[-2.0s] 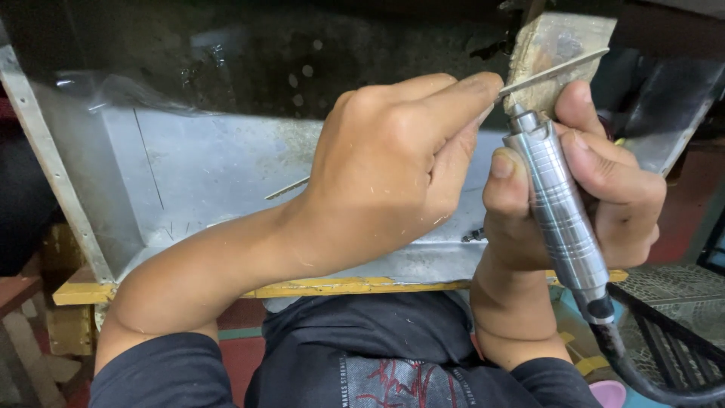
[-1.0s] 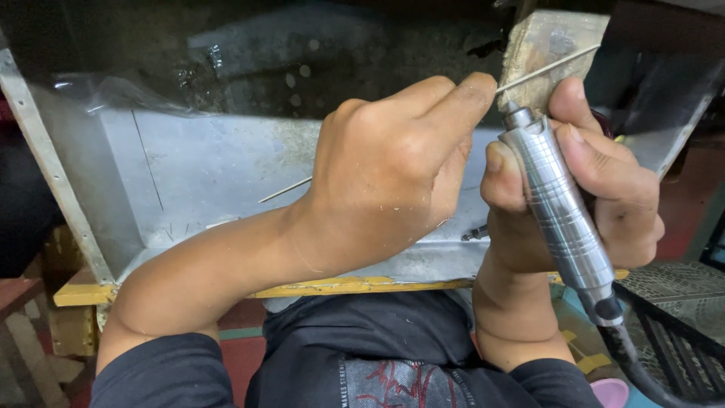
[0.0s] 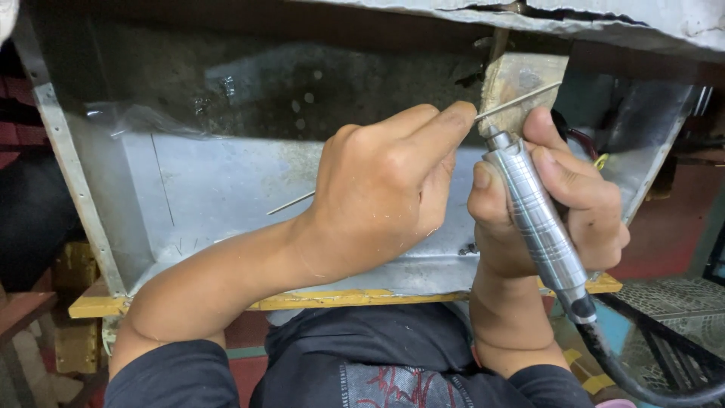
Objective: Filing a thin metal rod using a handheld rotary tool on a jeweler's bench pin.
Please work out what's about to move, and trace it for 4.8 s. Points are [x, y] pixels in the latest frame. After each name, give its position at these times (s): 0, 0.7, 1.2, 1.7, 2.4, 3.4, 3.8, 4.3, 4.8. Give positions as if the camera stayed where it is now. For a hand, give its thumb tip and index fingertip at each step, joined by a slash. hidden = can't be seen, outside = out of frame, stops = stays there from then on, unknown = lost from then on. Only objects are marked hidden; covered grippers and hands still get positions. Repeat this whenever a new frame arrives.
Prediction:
left hand: [432, 148]/[468, 117] [428, 150]/[467, 116] [435, 142]/[472, 106] [432, 147]/[472, 106] [430, 150]/[470, 109] [427, 151]/[470, 107] [422, 151]/[468, 111] [416, 154]/[468, 103] [415, 153]/[467, 107]

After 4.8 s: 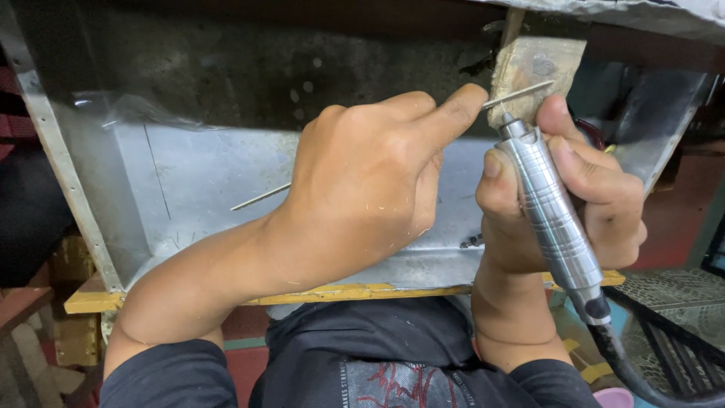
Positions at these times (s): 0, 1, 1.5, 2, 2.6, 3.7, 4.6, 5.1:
silver rotary tool handpiece: [551, 212] [553, 211] [552, 210] [551, 212] [650, 217] [632, 250] [551, 210] [545, 204]
left hand: [422, 147]/[477, 98] [420, 147]/[481, 93] [418, 147]/[478, 93] [419, 149]/[475, 93] [448, 119]/[470, 128] [473, 125]/[486, 120] [466, 110]/[478, 119] [445, 121]/[474, 106]
right hand: [490, 159]/[557, 160] [498, 154]/[560, 160] [487, 156]/[561, 160] [490, 151]/[557, 160] [604, 142]/[613, 162] [562, 216]/[642, 186] [501, 168]/[561, 157] [499, 164]/[555, 157]

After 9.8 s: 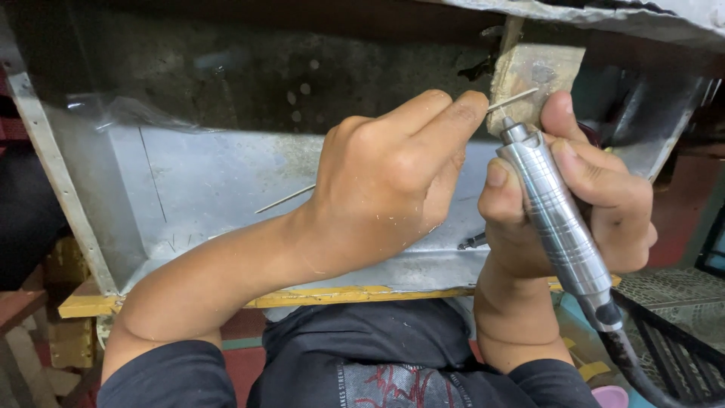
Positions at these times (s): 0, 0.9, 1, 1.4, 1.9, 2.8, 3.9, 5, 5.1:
left hand: [438, 136]/[478, 108] [440, 133]/[480, 107] [440, 136]/[479, 106] [439, 143]/[478, 110] [437, 142]/[479, 105] [427, 146]/[474, 107] stops

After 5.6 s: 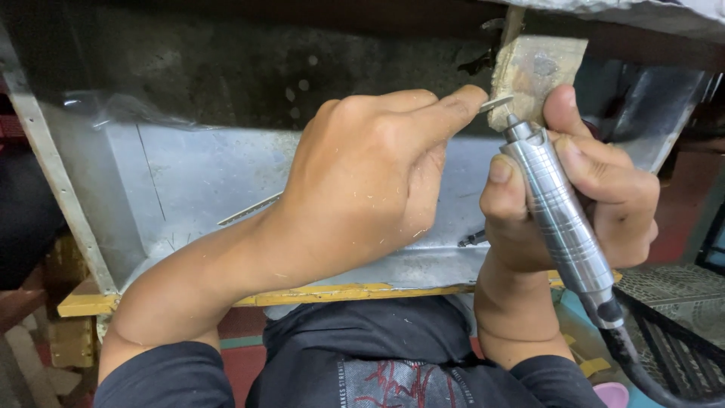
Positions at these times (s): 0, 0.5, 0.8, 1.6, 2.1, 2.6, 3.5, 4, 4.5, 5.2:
silver rotary tool handpiece: [557, 211] [556, 212] [558, 211] [557, 210] [559, 210] [558, 210] [562, 213] [644, 230] [616, 208] [586, 233]
thin flat metal rod: [488, 105] [490, 104] [489, 104] [490, 105] [492, 104] [490, 102] [488, 98] [450, 9] [337, 119] [418, 121]
left hand: [430, 140]/[481, 103] [429, 144]/[481, 99] [422, 147]/[477, 96] [426, 145]/[475, 96] [422, 145]/[476, 98] [425, 143]/[480, 96] [423, 151]/[475, 95] [443, 119]/[484, 88] unknown
right hand: [508, 155]/[569, 161] [502, 156]/[570, 159] [501, 161]/[566, 158] [499, 161]/[566, 159] [499, 162]/[568, 158] [503, 156]/[567, 163] [495, 158]/[565, 152] [582, 156]/[612, 175] [611, 146]/[576, 201] [581, 200]/[547, 225]

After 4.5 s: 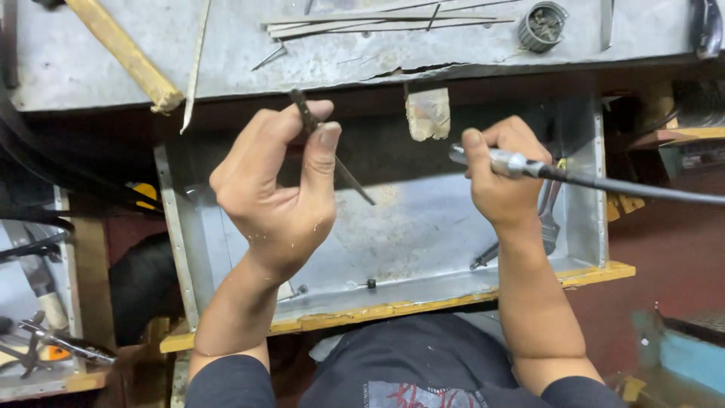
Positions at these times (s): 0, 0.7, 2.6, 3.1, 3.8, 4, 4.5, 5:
silver rotary tool handpiece: [498, 162] [520, 200] [478, 208] [475, 224] [514, 164] [493, 148] [456, 160] [453, 156]
thin flat metal rod: [332, 153] [362, 132] [351, 255] stops
thin flat metal rod: hidden hidden hidden hidden [388, 135] [398, 124] [404, 117] [412, 119]
left hand: [328, 122]/[325, 111] [377, 157]/[366, 151] unknown
right hand: [472, 128]/[481, 168] [501, 176]/[494, 203] [455, 190]/[462, 201] [465, 214]/[455, 204] [478, 155]/[503, 130] [455, 142]/[486, 111] [422, 147]/[454, 131] [423, 144]/[451, 131]

